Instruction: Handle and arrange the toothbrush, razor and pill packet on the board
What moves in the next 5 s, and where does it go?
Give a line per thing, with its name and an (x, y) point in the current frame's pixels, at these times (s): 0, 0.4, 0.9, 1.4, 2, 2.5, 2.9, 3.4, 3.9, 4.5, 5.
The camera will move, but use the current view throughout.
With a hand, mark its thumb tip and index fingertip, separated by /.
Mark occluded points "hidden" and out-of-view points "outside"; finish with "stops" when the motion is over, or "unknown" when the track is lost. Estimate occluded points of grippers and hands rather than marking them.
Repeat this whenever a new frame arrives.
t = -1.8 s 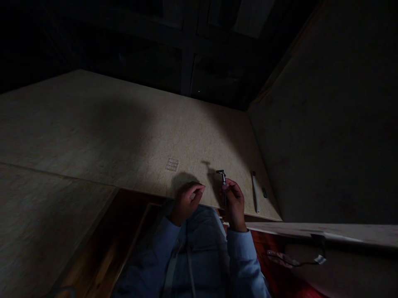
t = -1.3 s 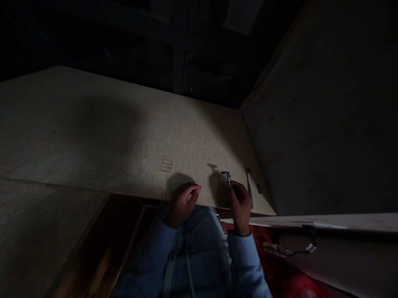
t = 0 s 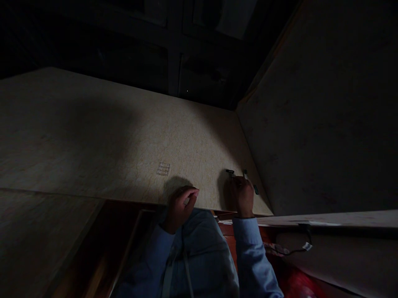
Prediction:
clear plastic pill packet: (163, 168) (163, 168) (163, 168) (163, 168) (180, 172) (205, 185) (207, 188) (245, 180) hidden hidden hidden
left hand: (196, 194)/(200, 194) (196, 194)/(200, 194) (175, 185)/(177, 182) (168, 176)/(164, 161) (188, 178)/(179, 163) (203, 192)/(208, 177) (202, 192)/(207, 176) (205, 191)/(208, 185) (206, 192)/(210, 189) (205, 191)/(208, 189) (201, 185)/(202, 184)
right hand: (233, 178)/(232, 180) (216, 191)/(212, 188) (208, 191)/(204, 189) (207, 192)/(204, 190) (207, 191)/(203, 189) (204, 192)/(208, 183) (205, 191)/(209, 182) (243, 185)/(243, 181) (254, 181)/(251, 186) (220, 190)/(214, 185) (201, 191)/(195, 188)

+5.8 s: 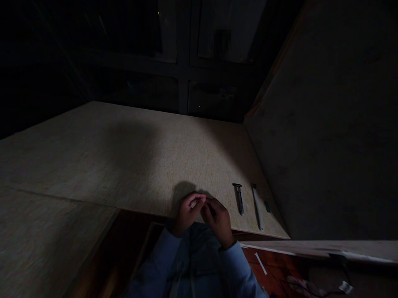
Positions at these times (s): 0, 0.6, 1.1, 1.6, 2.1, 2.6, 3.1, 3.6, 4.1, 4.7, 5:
silver and black razor handle: (239, 199) (239, 199) (239, 199) (239, 199) (239, 199) (239, 199) (207, 193) (193, 197) (190, 199) (173, 181) (172, 181)
black razor head: (237, 185) (237, 185) (237, 185) (237, 185) (237, 185) (237, 185) (203, 181) (195, 179) (196, 184) (176, 173) (175, 173)
left hand: (204, 199)/(206, 198) (204, 199)/(206, 198) (205, 198)/(206, 196) (205, 199)/(205, 196) (205, 198)/(204, 195) (205, 199)/(205, 197) (205, 197)/(202, 192) (189, 190)/(191, 185) (191, 189)/(191, 185) (176, 181)/(175, 177) (174, 178)/(175, 176)
right hand: (205, 205)/(200, 203) (204, 204)/(200, 201) (205, 204)/(201, 200) (206, 204)/(200, 200) (206, 205)/(201, 203) (244, 200)/(242, 196) (209, 204)/(209, 200) (200, 201)/(198, 197) (197, 186)/(195, 184) (203, 184)/(200, 186) (202, 184)/(199, 186)

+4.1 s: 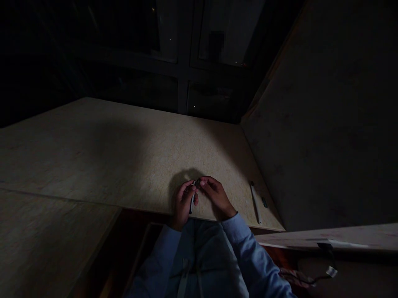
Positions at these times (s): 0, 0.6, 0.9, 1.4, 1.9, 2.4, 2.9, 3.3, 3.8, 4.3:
silver and black razor handle: (193, 196) (175, 179) (173, 180) (174, 181) (174, 181) (173, 180) (172, 181) (172, 181) (172, 179) (174, 178)
white toothbrush: (255, 203) (255, 203) (255, 203) (255, 203) (249, 193) (191, 188) (184, 183) stops
black razor head: (198, 182) (177, 172) stops
left hand: (195, 186)/(195, 182) (178, 179)/(178, 175) (177, 176)/(177, 175) (171, 179)/(172, 175) (171, 180)/(173, 177) (175, 180)/(175, 176) (175, 180)/(177, 176) (175, 180)/(175, 176) stops
right hand: (201, 183)/(198, 182) (205, 182)/(202, 183) (205, 182)/(201, 184) (236, 192)/(232, 191) (248, 204)/(249, 207) (192, 190)/(192, 193) (185, 187)/(185, 189) (188, 191)/(184, 189) (253, 195)/(253, 190) (246, 192)/(249, 194)

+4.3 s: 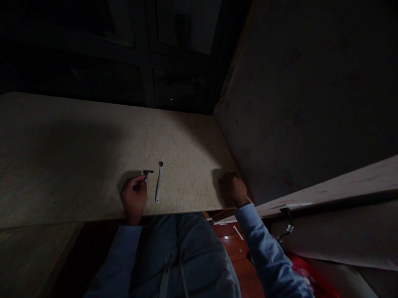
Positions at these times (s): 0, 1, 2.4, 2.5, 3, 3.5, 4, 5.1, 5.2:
clear plastic pill packet: hidden (199, 183) (199, 183) (199, 183) (199, 183) (193, 184) (171, 183) stops
small green razor cartridge: hidden (220, 186) (199, 183) (200, 183) (199, 183) (193, 184) (171, 183) stops
right hand: (220, 180)/(223, 181) (224, 188)/(218, 186) (204, 183)/(197, 184) (203, 184)/(197, 184) (205, 184)/(201, 180) (193, 189)/(191, 178) (167, 188)/(170, 177) (183, 177)/(180, 179) (187, 180)/(184, 183)

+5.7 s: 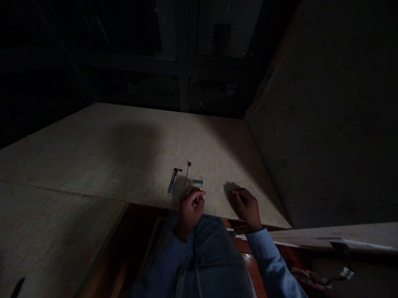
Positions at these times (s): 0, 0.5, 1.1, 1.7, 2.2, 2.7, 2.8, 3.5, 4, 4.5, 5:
silver and black razor handle: (173, 181) (173, 181) (173, 181) (175, 178) (206, 188) (217, 194) (217, 194) (220, 196) (220, 199) (219, 197) (220, 194)
black razor head: (178, 170) (178, 170) (178, 170) (180, 168) (210, 175) (223, 183) (224, 183) (228, 190) (230, 191) (230, 190) (232, 188)
left hand: (200, 197)/(206, 196) (211, 204)/(217, 204) (188, 194)/(192, 192) (176, 182)/(176, 177) (211, 191)/(216, 187) (220, 185)/(224, 196) (220, 186)/(224, 196) (221, 193)/(220, 205) (222, 194)/(220, 207) (220, 191)/(225, 203) (221, 188)/(222, 194)
right hand: (234, 191)/(231, 195) (232, 191)/(231, 195) (232, 191)/(231, 194) (232, 191)/(231, 194) (232, 190)/(230, 194) (226, 187)/(222, 181) (225, 187)/(221, 181) (227, 199)/(224, 188) (232, 197)/(226, 188) (233, 196)/(225, 187) (237, 191)/(227, 185)

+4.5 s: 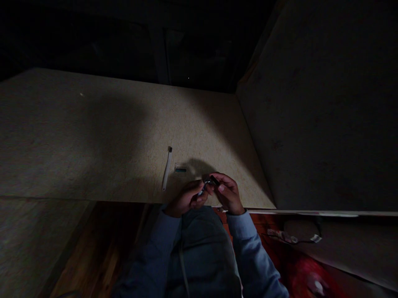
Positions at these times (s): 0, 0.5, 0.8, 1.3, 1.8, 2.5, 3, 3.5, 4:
silver and black razor handle: (202, 190) (203, 186) (201, 190) (201, 189) (203, 185) (202, 184) (198, 183) stops
white toothbrush: (167, 169) (167, 169) (167, 169) (167, 169) (167, 169) (167, 169) (169, 165) (160, 177) (197, 182)
black razor head: (215, 180) (218, 178) (220, 176) (220, 172) (220, 171) (218, 174) (220, 177) (219, 178) (215, 183)
left hand: (204, 183)/(210, 194) (204, 179)/(206, 184) (205, 178)/(203, 182) (201, 177)/(202, 179) (209, 175)/(203, 173) (202, 171)/(201, 170) (169, 176)/(169, 172) (162, 186)/(159, 172) (192, 193)/(196, 184)
right hand: (219, 187)/(211, 176) (223, 181)/(213, 173) (224, 180)/(216, 172) (218, 180)/(220, 168) (218, 179)/(220, 168) (218, 180)/(217, 169) (225, 181)/(218, 172) (224, 182)/(217, 172) (221, 188)/(212, 177)

